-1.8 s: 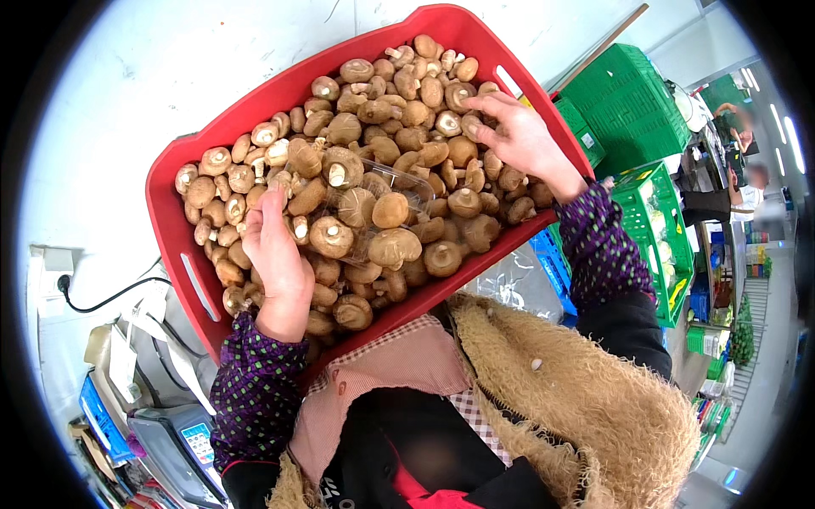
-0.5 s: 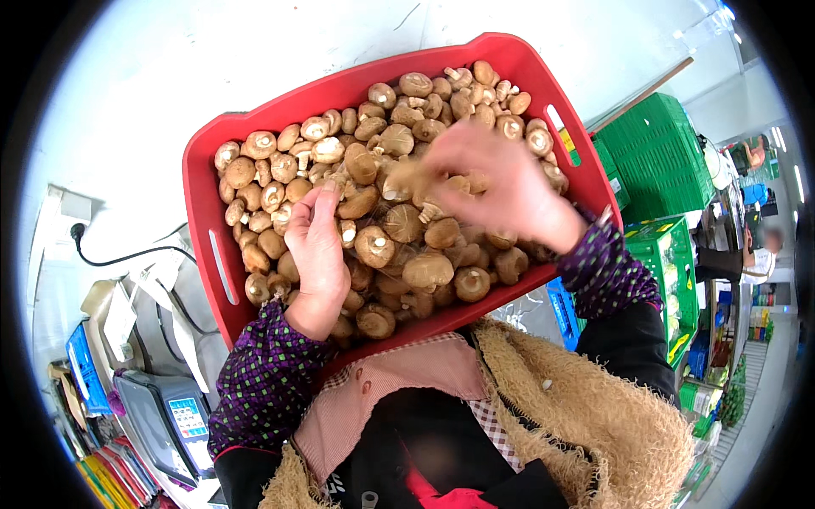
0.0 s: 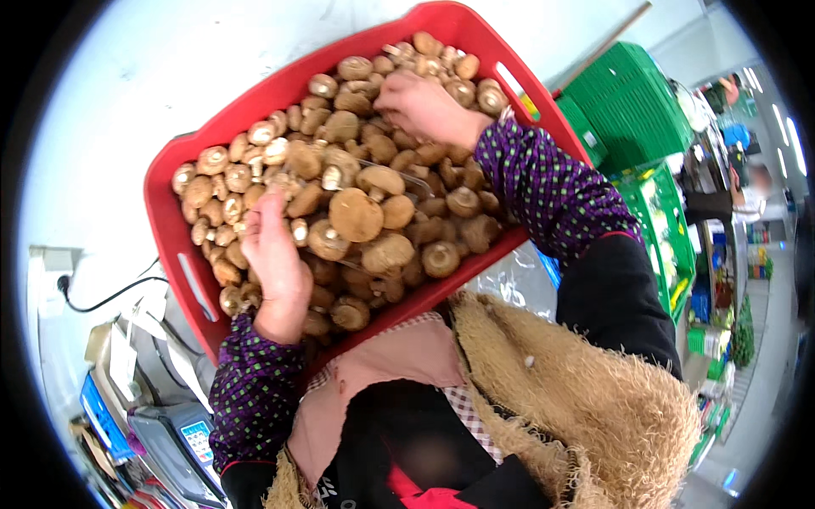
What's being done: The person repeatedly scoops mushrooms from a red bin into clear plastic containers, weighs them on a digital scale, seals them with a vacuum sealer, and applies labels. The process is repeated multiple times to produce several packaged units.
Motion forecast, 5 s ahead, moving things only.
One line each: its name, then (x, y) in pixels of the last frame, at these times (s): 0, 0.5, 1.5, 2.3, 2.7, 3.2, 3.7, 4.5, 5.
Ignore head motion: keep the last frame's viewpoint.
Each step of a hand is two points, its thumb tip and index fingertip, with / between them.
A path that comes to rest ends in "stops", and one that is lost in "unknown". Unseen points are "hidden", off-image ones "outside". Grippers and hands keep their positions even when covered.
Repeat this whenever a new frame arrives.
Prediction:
clear plastic mushroom tray: (357, 216) (360, 214) (347, 213) (352, 217) (225, 270) (166, 442) (179, 460) stops
large brown mushroom: (355, 214) (357, 219) hidden (361, 209) (253, 229) (161, 405) (175, 443) (178, 450) hidden
round brown mushroom: hidden (507, 139) (297, 217) (310, 199) (181, 280) (165, 450) (178, 467) (178, 474) (174, 465)
left hand: (275, 190)/(280, 190) (277, 187)/(283, 186) (281, 185)/(287, 184) (281, 176)/(286, 180) (165, 255)/(177, 250) (166, 458)/(169, 442) (186, 476)/(194, 472) (173, 469)/(177, 468) (176, 470)/(180, 465)
right hand: (392, 116)/(384, 104) (528, 141)/(529, 136) (356, 226)/(323, 215) (426, 192)/(427, 176) (308, 179)/(302, 157) (142, 369)/(140, 364) (157, 427)/(157, 421) (174, 457)/(168, 457) (166, 455)/(162, 450)

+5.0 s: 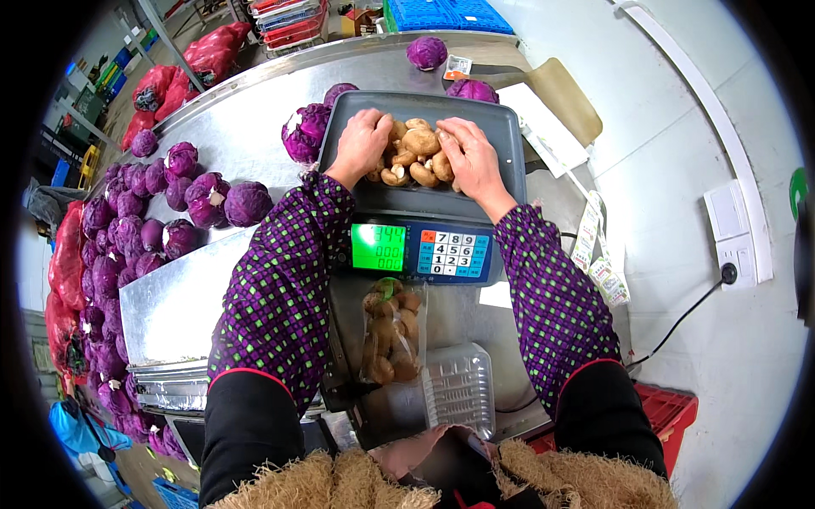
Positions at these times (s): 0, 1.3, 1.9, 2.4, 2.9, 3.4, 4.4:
clear plastic mushroom tray: (415, 155) (432, 202) (419, 155) (414, 171) (414, 171) (414, 171) (419, 155)
round brown mushroom: (419, 141) (422, 186) (412, 144) (409, 156) (409, 156) (409, 156) (413, 149)
small brown mushroom: hidden hidden hidden (443, 115) (568, 278) hidden hidden
left hand: (389, 115)/(382, 120) (423, 392)/(417, 381) (368, 182)/(358, 179) (385, 145)/(384, 109) (443, 194)/(442, 144) (352, 184)/(339, 165) (373, 157)/(375, 144)
right hand: (440, 140)/(440, 126) (551, 482)/(557, 474) (457, 136)/(473, 126) (442, 118)/(440, 113) (572, 271)/(565, 271) (618, 362)/(630, 335) (477, 144)/(474, 137)

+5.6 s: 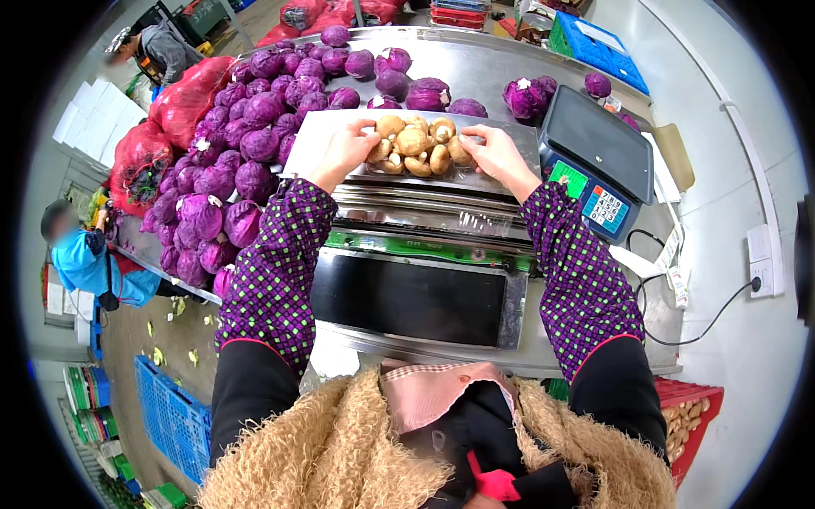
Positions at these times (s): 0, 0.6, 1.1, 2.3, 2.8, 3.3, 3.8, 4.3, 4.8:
clear plastic mushroom tray: (418, 146) (419, 151) (419, 151) (418, 293) (413, 290) (385, 357) (440, 420) (513, 333) (606, 268)
sheet of clear cling film: (427, 221) (426, 222) (425, 138) (406, 289) (421, 291) (399, 361) (444, 413) (511, 329) (606, 267)
round brown mushroom: (411, 140) (410, 143) (410, 143) (410, 298) (406, 292) (373, 357) hidden hidden hidden
left hand: (374, 136)/(374, 128) (351, 203)/(331, 214) (369, 90)/(378, 94) (316, 250)/(320, 250) (318, 255)/(323, 272) (325, 349)/(318, 349) (475, 397)/(496, 373) (532, 301)/(525, 289) (618, 239)/(605, 244)
right hand: (460, 141)/(462, 135) (505, 222)/(518, 236) (494, 94)/(482, 102) (499, 307)/(504, 285) (522, 295)/(515, 300) (486, 382)/(489, 386) (431, 353)/(437, 349) (534, 385)/(525, 388) (537, 327)/(545, 326)

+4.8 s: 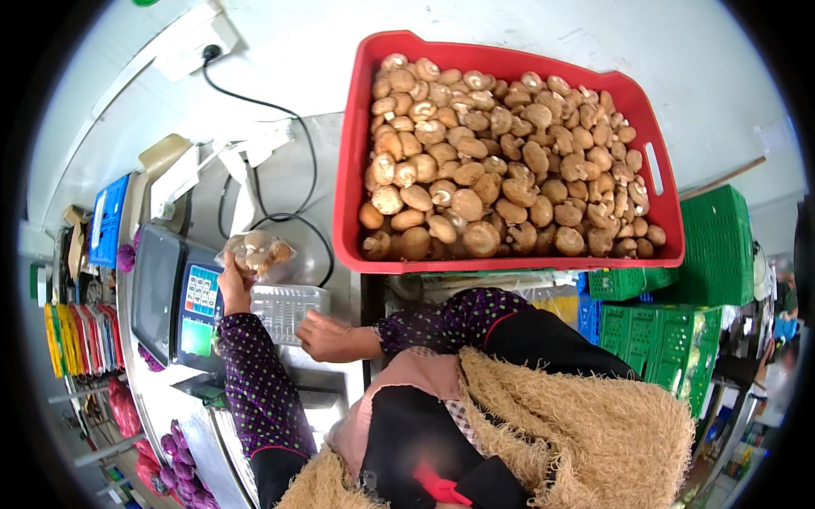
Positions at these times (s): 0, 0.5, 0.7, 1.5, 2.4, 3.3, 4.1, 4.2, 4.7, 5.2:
clear plastic mushroom tray: (288, 313) (307, 321) (307, 324) (307, 323) (306, 324) (303, 210) (585, 181) (596, 177) (602, 170) (602, 170)
stack of empty clear trays: (288, 316) (307, 323) (307, 326) (309, 323) (311, 322) (363, 354) hidden hidden hidden hidden
dark brown mushroom: hidden hidden hidden hidden hidden hidden (601, 127) (598, 124) (592, 197) (595, 198)
pale mushroom: hidden hidden hidden hidden hidden hidden (548, 107) (548, 107) (536, 112) (557, 175)
left hand: (227, 249)/(240, 255) (258, 289)/(264, 300) (260, 295)/(266, 309) (264, 293)/(267, 302) (266, 294)/(270, 301) (233, 259)/(222, 231) (498, 157)/(491, 139) (511, 137)/(503, 119) (529, 121)/(532, 101) (544, 185)/(556, 161)
right hand: (320, 352)/(318, 343) (335, 355)/(336, 350) (337, 351)/(337, 346) (337, 348)/(333, 345) (338, 349)/(333, 344) (346, 283)/(357, 265) (592, 139)/(601, 126) (587, 132)/(598, 119) (589, 205)/(589, 190) (557, 147)/(556, 128)

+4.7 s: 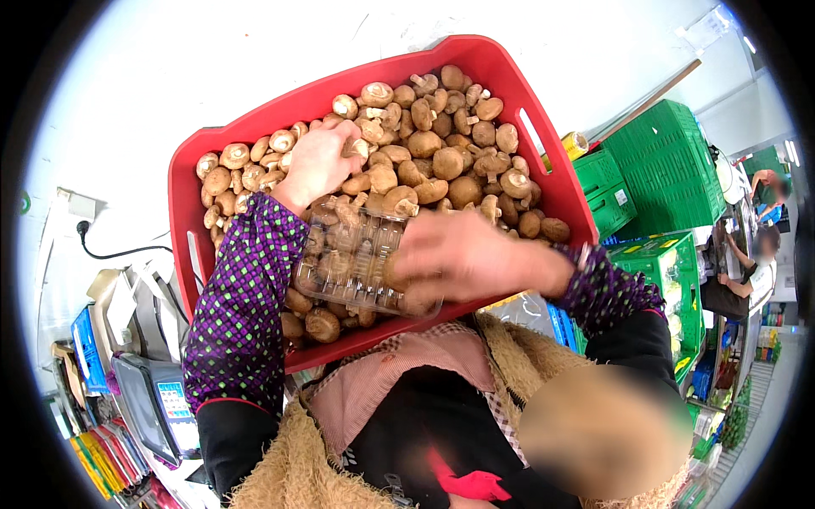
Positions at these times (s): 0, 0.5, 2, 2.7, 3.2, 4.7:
clear plastic mushroom tray: (369, 261) (369, 261) (369, 261) (364, 290) (371, 285) (374, 280)
dark brown mushroom: (400, 270) (405, 269) (405, 269) (410, 288) (416, 280) hidden
pale mushroom: (355, 150) (356, 255) hidden hidden hidden hidden
handful of brown mushrooms: hidden (378, 181) (350, 208) (354, 263) (364, 261) (374, 258)
left hand: (355, 161)/(353, 134) (356, 261)/(358, 231) (326, 232)/(351, 144) (363, 307)/(333, 229) (371, 299)/(345, 237) (333, 267)/(312, 217)
right hand: (415, 266)/(408, 250) (391, 179)/(394, 149) (395, 218)/(356, 162) (407, 293)/(364, 213) (383, 244)/(355, 213) (391, 243)/(364, 201)

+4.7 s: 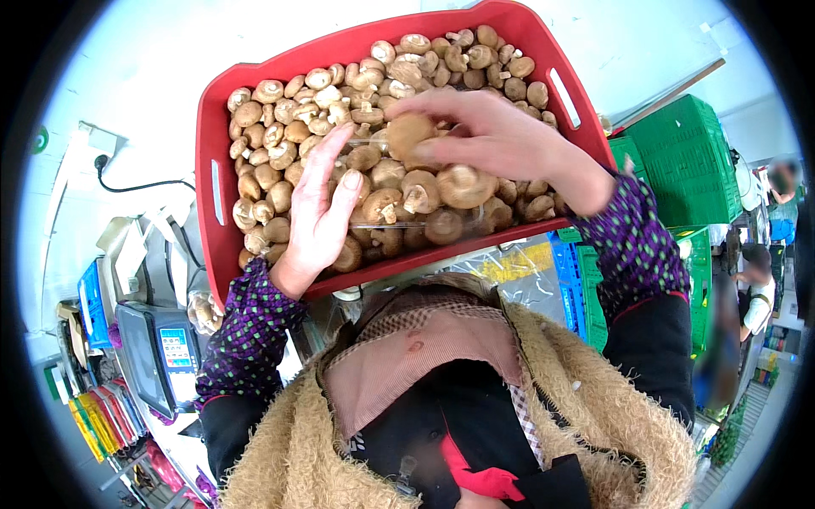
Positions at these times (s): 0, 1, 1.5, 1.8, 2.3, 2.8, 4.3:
clear plastic mushroom tray: (414, 182) (421, 186) (354, 163) (207, 229) (146, 357) stops
handful of brown mushrooms: (410, 176) (417, 176) (355, 156) (208, 219) (146, 355) stops
left hand: (368, 180)/(352, 131) (387, 173)/(358, 141) (327, 159)/(297, 133) (179, 255)/(167, 248) (140, 375)/(140, 372) (141, 382)/(143, 379) (152, 387)/(147, 389)
right hand: (431, 156)/(406, 119) (468, 171)/(477, 140) (417, 159)/(408, 91) (238, 205)/(208, 156) (144, 351)/(132, 330) (141, 344)/(133, 328) (133, 335)/(132, 328)

